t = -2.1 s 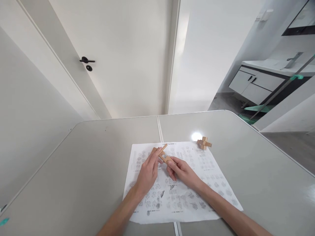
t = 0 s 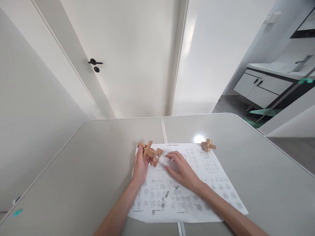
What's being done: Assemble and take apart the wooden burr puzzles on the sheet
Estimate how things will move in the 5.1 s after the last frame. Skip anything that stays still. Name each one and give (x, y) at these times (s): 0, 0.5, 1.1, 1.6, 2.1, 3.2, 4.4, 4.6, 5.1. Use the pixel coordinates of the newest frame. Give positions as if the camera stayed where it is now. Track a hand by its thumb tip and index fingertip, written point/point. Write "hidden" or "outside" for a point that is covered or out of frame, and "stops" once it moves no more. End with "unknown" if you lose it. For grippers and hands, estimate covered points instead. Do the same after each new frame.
dark wooden burr puzzle: (147, 151) (153, 152) (161, 158) (161, 157) (160, 159) (161, 159) (163, 161) stops
dark slotted wooden piece: (157, 157) (161, 156) (170, 154) (170, 154) (169, 155) (169, 155) (166, 161) (166, 161) hidden
left hand: (142, 145)/(151, 149) (149, 147)/(153, 149) (158, 154)/(163, 158) (158, 153)/(161, 156) (158, 153)/(162, 157) (157, 152)/(162, 157) (159, 154)/(161, 156) (159, 153)/(164, 154) (155, 153)/(159, 148)
right hand: (167, 166)/(165, 158) (160, 164)/(162, 150) (174, 161)/(171, 148) (173, 163)/(170, 150) (172, 164)/(169, 151) (171, 161)/(170, 151) (167, 170)/(165, 152) (167, 170)/(167, 153) (168, 165)/(167, 155)

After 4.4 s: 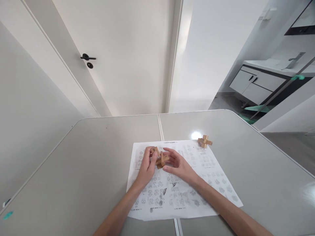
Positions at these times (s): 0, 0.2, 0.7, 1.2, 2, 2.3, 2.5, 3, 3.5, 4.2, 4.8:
dark wooden burr puzzle: (160, 159) (161, 159) (160, 159) (157, 162) (156, 162) (157, 162) (160, 163) (160, 164) (176, 150) (194, 144) (196, 142)
left hand: (156, 152)/(158, 154) (155, 151)/(161, 152) (151, 152)/(156, 145) (144, 153)/(155, 150) (144, 152)/(155, 151) (146, 154)/(156, 153) (152, 154)/(160, 151) (150, 156)/(160, 157) (150, 152)/(156, 148) (157, 152)/(162, 152) (149, 150)/(151, 149)
right hand: (164, 168)/(162, 150) (164, 168)/(164, 151) (165, 163)/(164, 153) (163, 166)/(161, 159) (162, 165)/(160, 160) (161, 168)/(160, 161) (162, 170)/(162, 160) (160, 172)/(163, 159) (174, 157)/(180, 145) (191, 153)/(200, 143) (207, 189)/(205, 183)

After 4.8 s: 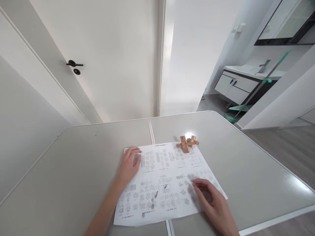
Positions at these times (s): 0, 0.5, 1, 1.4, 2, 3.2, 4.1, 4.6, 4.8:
left hand: (140, 156)/(142, 155) (129, 153)/(127, 148) (126, 153)/(124, 148) (125, 158)/(125, 152) stops

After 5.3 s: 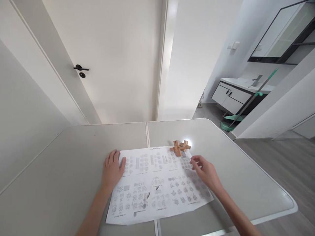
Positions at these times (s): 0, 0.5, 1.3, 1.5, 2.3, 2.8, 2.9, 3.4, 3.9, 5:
light wooden burr puzzle: (185, 146) (185, 146) (152, 170) (149, 170) (153, 177) (155, 174) (155, 176) (156, 179) (155, 179) (158, 178)
left hand: (124, 158)/(120, 152) (124, 159)/(121, 152) (152, 183)/(152, 161) (150, 177)/(154, 166) (155, 188)/(158, 172) (157, 187)/(157, 164) (159, 187)/(157, 166) (160, 193)/(158, 171) (159, 191)/(157, 171) (159, 190)/(158, 165)
right hand: (192, 161)/(191, 162) (187, 145)/(191, 153) (157, 174)/(155, 175) (152, 175)/(153, 180) (154, 184)/(157, 193) (155, 180)/(158, 181) (156, 181)/(156, 181) (160, 181)/(161, 184) (161, 182)/(161, 184) (166, 171)/(162, 178)

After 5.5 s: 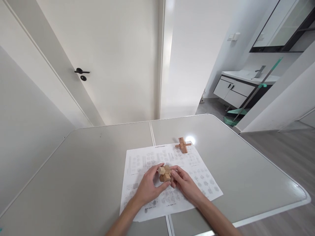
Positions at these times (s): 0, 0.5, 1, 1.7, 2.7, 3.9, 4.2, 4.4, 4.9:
light wooden burr puzzle: (165, 174) (165, 174) (169, 168) (169, 167) (167, 171) (153, 158) (145, 155) (143, 156) (137, 161)
light notched wooden piece: hidden hidden (157, 165) (138, 159) (138, 159) (138, 159) (138, 159) (138, 159) hidden
left hand: (168, 183)/(165, 165) (168, 183)/(165, 165) (160, 170)/(155, 156) (141, 161)/(136, 155) (164, 176)/(162, 178) (128, 158)/(124, 168) (130, 162)/(124, 171) (132, 163)/(127, 172) (139, 166)/(133, 158)
right hand: (173, 170)/(167, 172) (173, 171)/(168, 172) (178, 167)/(173, 168) (178, 166)/(174, 168) (174, 173)/(173, 173) (157, 162)/(157, 161) (150, 158)/(150, 158) (149, 159)/(147, 159) (148, 170)/(144, 165)

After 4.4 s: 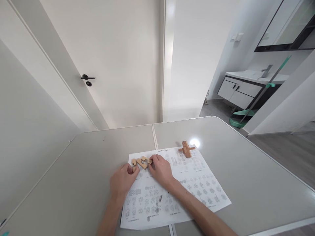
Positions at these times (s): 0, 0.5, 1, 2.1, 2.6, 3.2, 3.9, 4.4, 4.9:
light wooden burr puzzle: (146, 160) (140, 166) (140, 165) (140, 165) (140, 164) (137, 163) (134, 162) (134, 162) (131, 160)
left hand: (135, 167)/(130, 176) (141, 170)/(136, 162) (144, 169)/(137, 160) (145, 169)/(139, 157) (145, 167)/(141, 156) (142, 164)/(136, 156) (140, 162)/(133, 156) (139, 162)/(132, 156) (138, 158)/(130, 155)
right hand: (152, 163)/(150, 163) (151, 174)/(147, 169) (157, 171)/(154, 170) (157, 171)/(154, 172) (156, 171)/(154, 172) (157, 172)/(154, 173) (158, 168)/(156, 171) (184, 146)/(176, 150) (179, 148)/(175, 153)

